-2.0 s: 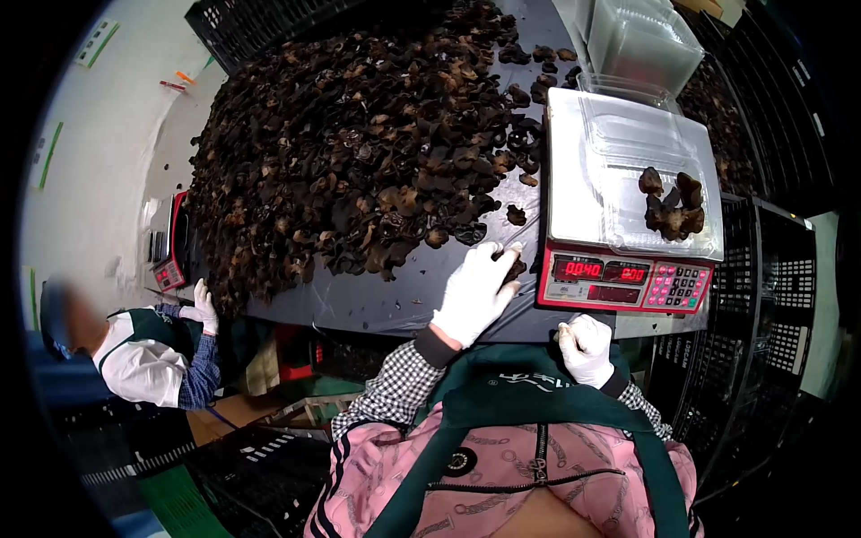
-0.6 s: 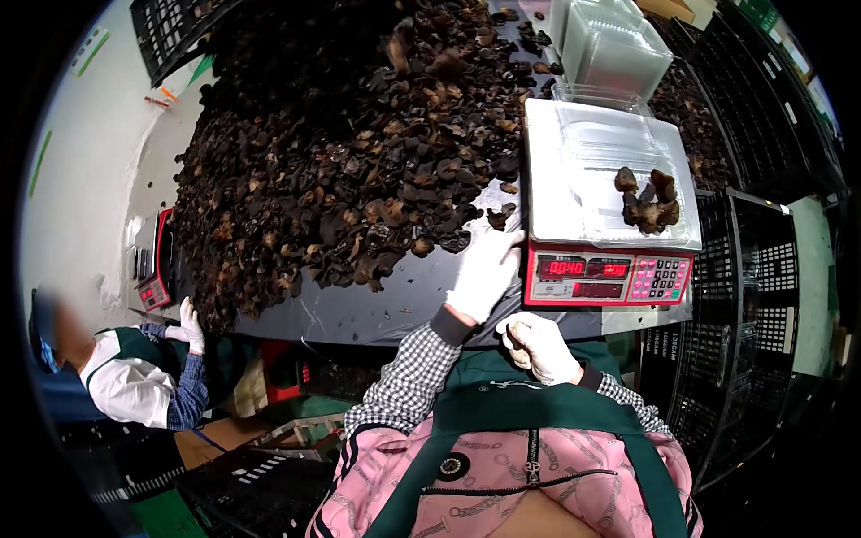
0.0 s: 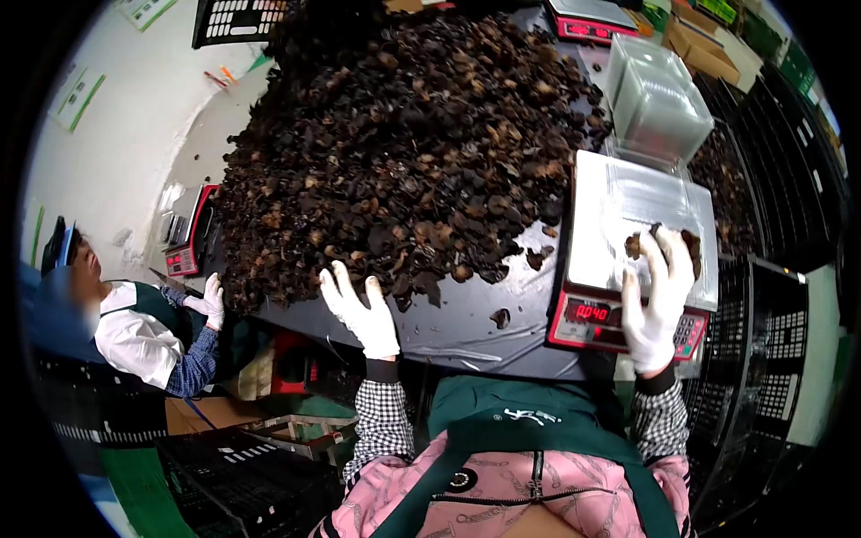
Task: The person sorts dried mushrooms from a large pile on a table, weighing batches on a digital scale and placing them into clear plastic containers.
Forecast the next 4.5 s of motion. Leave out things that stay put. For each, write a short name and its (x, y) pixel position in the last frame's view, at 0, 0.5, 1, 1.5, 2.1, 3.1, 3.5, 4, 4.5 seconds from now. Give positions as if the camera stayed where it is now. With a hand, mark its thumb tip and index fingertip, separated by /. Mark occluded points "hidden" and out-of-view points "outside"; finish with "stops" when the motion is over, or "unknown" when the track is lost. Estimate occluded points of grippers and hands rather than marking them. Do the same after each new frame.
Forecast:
left hand: (368, 281)/(336, 262) (324, 248)/(288, 246) (325, 252)/(288, 251) (328, 251)/(293, 250) (333, 250)/(298, 245) unknown
right hand: (635, 275)/(647, 239) (463, 361)/(450, 326) (457, 362)/(447, 328) (464, 367)/(454, 339) (471, 369)/(462, 351) (471, 369)/(462, 355) (472, 368)/(464, 353) (475, 365)/(467, 350) (515, 329)/(501, 321)

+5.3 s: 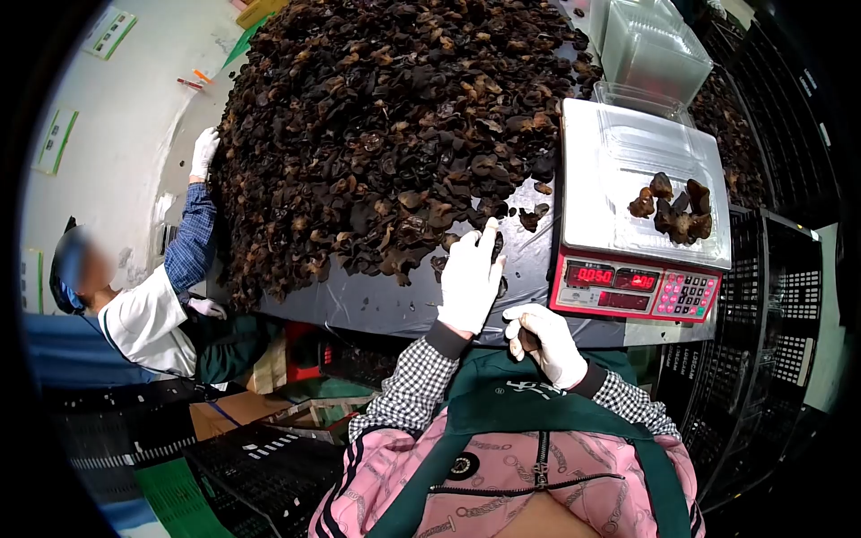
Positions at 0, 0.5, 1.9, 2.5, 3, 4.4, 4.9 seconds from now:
small handful of dried mushrooms: (529, 339) (524, 342) hidden hidden (523, 348) (524, 326) (695, 209)
left hand: (495, 258)/(490, 226) (508, 222)/(506, 187) (515, 269)/(523, 250) (445, 356)/(447, 345) (387, 306)/(381, 290) (503, 310)/(516, 291) (415, 278)/(414, 266)
right hand: (525, 316)/(508, 315) (521, 320)/(506, 318) (510, 327)/(495, 326) (517, 334)/(503, 329) (509, 332)/(496, 326) (520, 318)/(514, 282) (675, 194)/(681, 187)

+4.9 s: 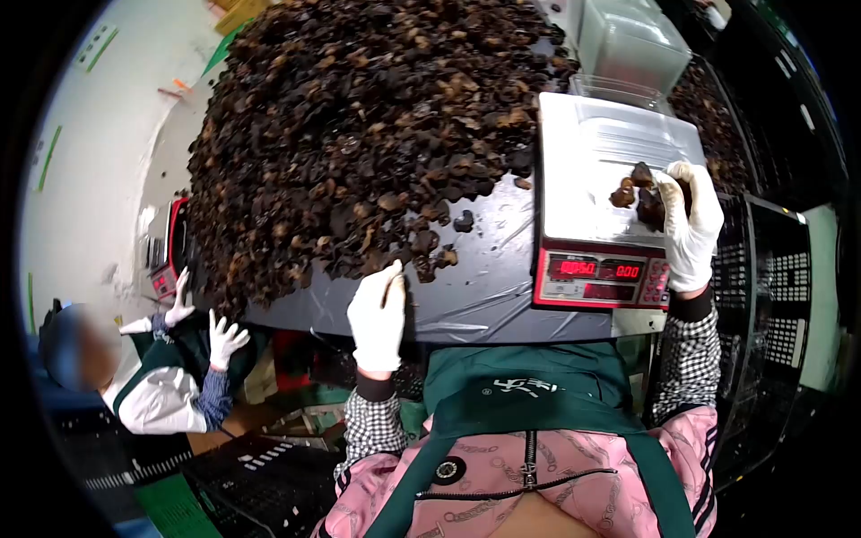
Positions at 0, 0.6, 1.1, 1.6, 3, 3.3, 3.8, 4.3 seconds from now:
small handful of dried mushrooms: (677, 196) (637, 193) stops
handful of dark dried mushrooms: hidden hidden (501, 330) (507, 331) (506, 323) (508, 332) (511, 341) (587, 312)
left hand: (397, 279)/(395, 267) (414, 245)/(414, 231) (430, 279)/(424, 259) (460, 265)/(458, 247) (439, 219)/(431, 198) (450, 257)/(452, 247) (449, 269)/(450, 254) (453, 223)/(457, 214)
right hand: (655, 182)/(661, 175) (552, 287)/(530, 274) (496, 300)/(477, 304) (495, 312)/(485, 296) (497, 316)/(484, 293) (507, 300)/(482, 294) (498, 320)/(486, 316) (594, 278)/(582, 290)

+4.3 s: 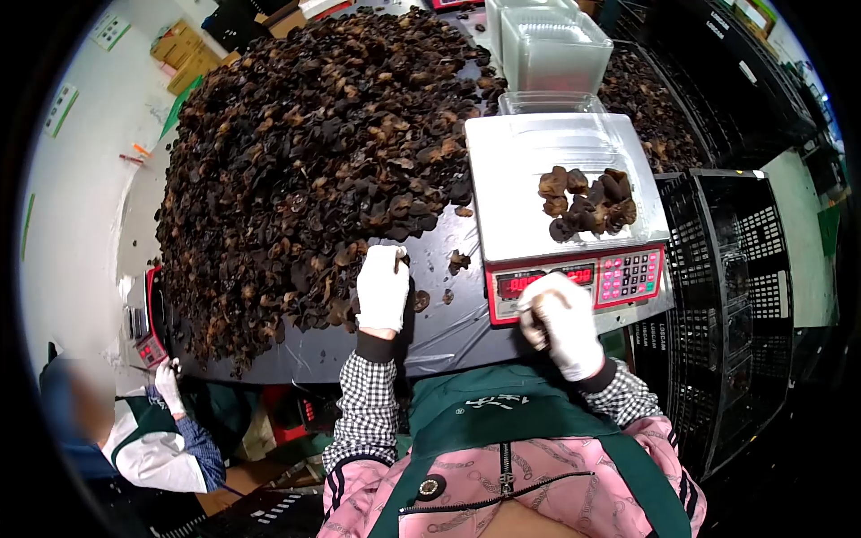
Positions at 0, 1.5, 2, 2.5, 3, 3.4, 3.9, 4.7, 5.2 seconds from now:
handful of dark dried mushrooms: (535, 325) (573, 188) (579, 199) stops
large handful of dried mushrooms: hidden hidden hidden (448, 355) (442, 349) (426, 327) (465, 349) (457, 357) (469, 361)
left hand: (401, 262)/(403, 254) (425, 345)/(425, 341) (358, 334)/(344, 318) (389, 339)/(374, 321) (368, 316)/(350, 292) (373, 308)/(371, 284) (343, 269)/(335, 256) (411, 342)/(409, 321) (346, 317)/(341, 293)
right hand: (536, 292)/(527, 305) (570, 189)/(564, 170) (550, 242)/(540, 219) (435, 337)/(419, 335) (429, 342)/(418, 328) (406, 318)/(404, 294) (446, 326)/(448, 330) (453, 329)/(433, 329) (457, 341)/(442, 335)

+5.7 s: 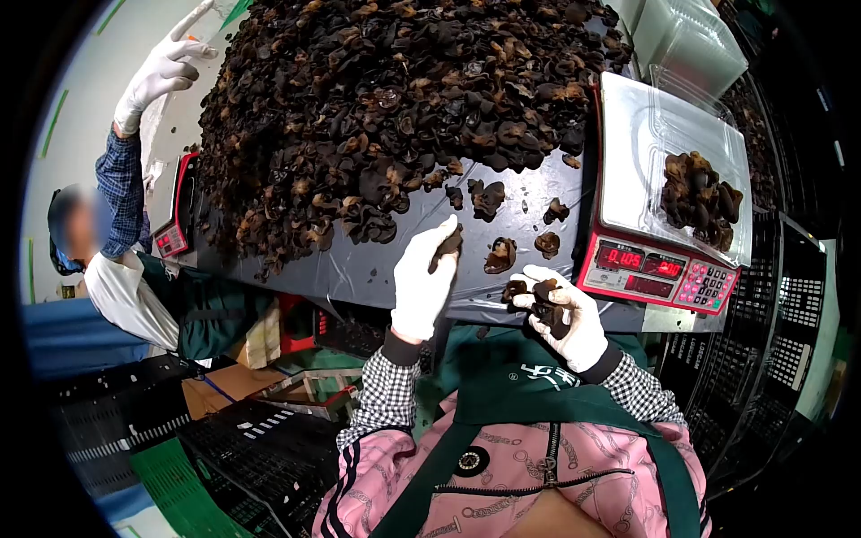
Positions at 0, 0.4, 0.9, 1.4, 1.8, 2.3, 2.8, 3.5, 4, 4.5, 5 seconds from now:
large handful of dried mushrooms: (545, 308) (540, 322) (536, 315) (547, 323) (581, 327) (716, 186) (702, 193) stops
flat brown mushroom piece: (448, 246) (513, 315) hidden hidden hidden hidden hidden hidden hidden hidden hidden
small round brown mushroom piece: (546, 243) (546, 243) (546, 243) (546, 243) (546, 243) (546, 243) (546, 243) (558, 250) (567, 255) hidden hidden
small ragged mushroom piece: (556, 211) (556, 211) (556, 211) (556, 211) (556, 211) (556, 211) (556, 211) (563, 235) (568, 251) hidden hidden
left hand: (454, 257)/(455, 224) (517, 312)/(519, 288) (514, 285)/(523, 270) (463, 223)/(467, 211) (501, 194)/(499, 180) (645, 170)/(652, 139) (527, 214)/(512, 178) (580, 257)/(588, 213) (562, 265)/(565, 251) (354, 319)/(337, 300) (460, 365)/(461, 349)
right hand: (554, 290)/(529, 271) (535, 293)/(521, 289) (533, 298)/(521, 290) (542, 305)/(531, 302) (588, 311)/(577, 296) (724, 191)/(730, 160) (734, 201)/(750, 156) (702, 265)/(711, 237) (618, 312)/(633, 295) (635, 302)/(637, 286) (596, 304)/(590, 293)

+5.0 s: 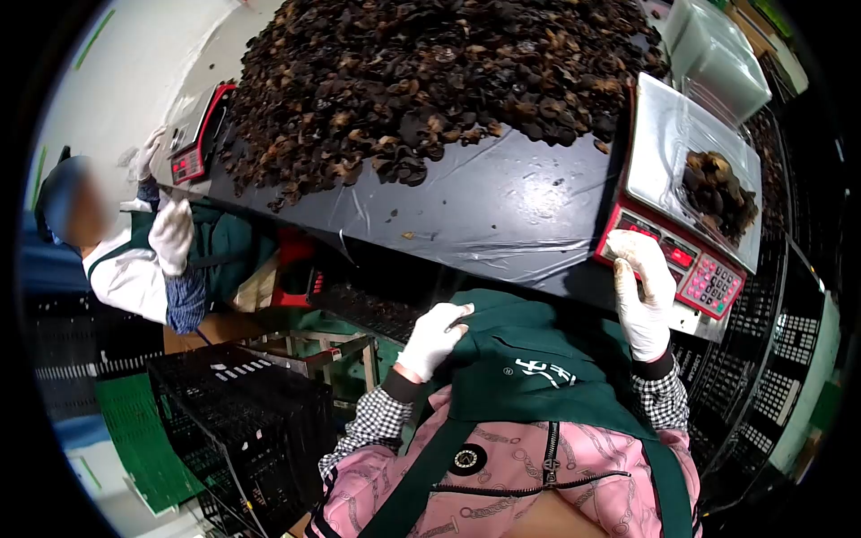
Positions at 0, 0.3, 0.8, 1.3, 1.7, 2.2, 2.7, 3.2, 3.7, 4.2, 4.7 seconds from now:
large dark mushroom cluster: hidden hidden (483, 121) (481, 123) (480, 124) (536, 194) (532, 209) (536, 251) (545, 270) (554, 281) (543, 284)
black curled mushroom: hidden hidden hidden hidden (480, 168) (480, 168) (480, 168) (480, 168) (480, 168) (444, 225) hidden
left hand: (462, 325)/(466, 308) (377, 263)/(375, 247) (496, 173)/(489, 150) (459, 184)/(461, 152) (478, 131)/(477, 121) (512, 206)/(531, 187) (505, 213)/(519, 203) (460, 194)/(466, 167) (485, 208)/(489, 191) (430, 219)/(438, 204) (415, 178)/(412, 159)
right hand: (618, 262)/(614, 245) (589, 261)/(584, 250) (547, 259)/(542, 248) (547, 256)/(546, 240) (550, 248)/(547, 230) (557, 198)/(536, 193) (534, 233)/(529, 201) (543, 236)/(528, 236) (534, 260)/(524, 210) (543, 242)/(530, 245) (533, 255)/(518, 233)

